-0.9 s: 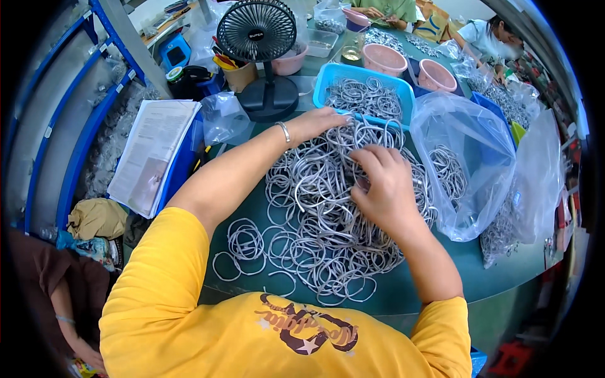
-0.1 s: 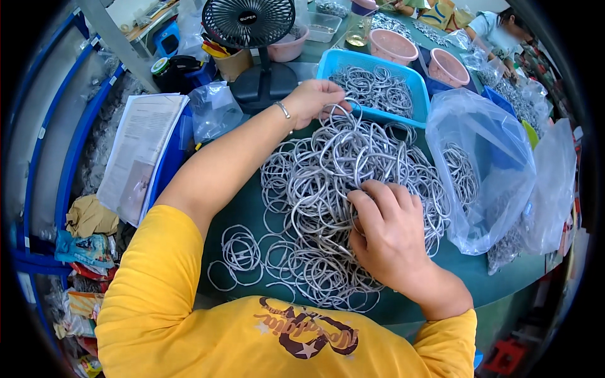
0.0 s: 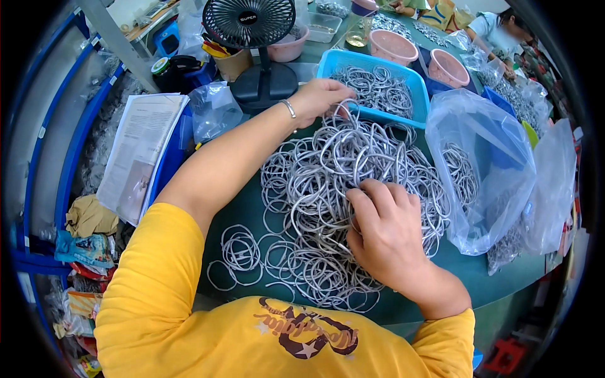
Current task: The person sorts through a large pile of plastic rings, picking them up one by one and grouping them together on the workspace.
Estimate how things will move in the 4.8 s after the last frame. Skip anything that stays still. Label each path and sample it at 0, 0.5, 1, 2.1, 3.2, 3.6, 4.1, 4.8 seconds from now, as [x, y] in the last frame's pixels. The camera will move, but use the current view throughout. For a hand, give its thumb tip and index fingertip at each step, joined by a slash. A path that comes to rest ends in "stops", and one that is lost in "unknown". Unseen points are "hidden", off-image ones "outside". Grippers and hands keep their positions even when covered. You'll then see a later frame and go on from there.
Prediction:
tangled bunch of silver rings: [342, 170] [343, 169] [330, 181] [271, 224] [287, 187] [280, 203] stops
left hand: [351, 92]/[356, 100] [332, 93]/[344, 111] [296, 174]/[301, 152] [242, 261]/[225, 237] [275, 233]/[269, 191] [299, 308]/[298, 264] [283, 264]/[293, 239] [302, 283]/[309, 269]
right hand: [362, 225]/[353, 193] [363, 221]/[359, 193] [366, 246]/[357, 224] [333, 301]/[332, 281] [340, 221]/[364, 189] [382, 274]/[397, 272] [325, 286]/[330, 281] [376, 287]/[379, 281]

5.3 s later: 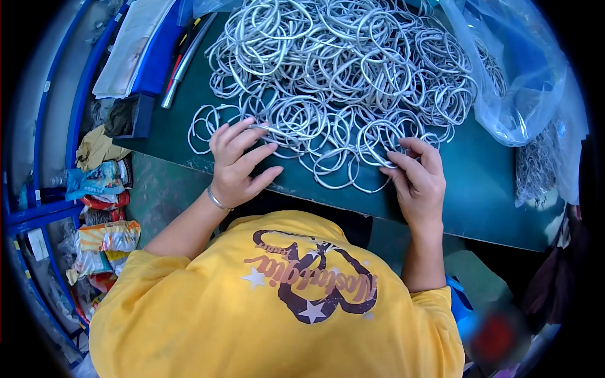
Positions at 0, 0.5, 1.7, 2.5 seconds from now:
single silver ring: [380, 144] [409, 128] [291, 196] [292, 199]
left hand: [275, 166]/[274, 147] [270, 161]/[265, 142] [285, 196]/[282, 185] [287, 205]/[280, 191]
right hand: [387, 168]/[394, 154] [407, 138]/[407, 130] [314, 198]/[315, 189] [317, 195]/[318, 186]

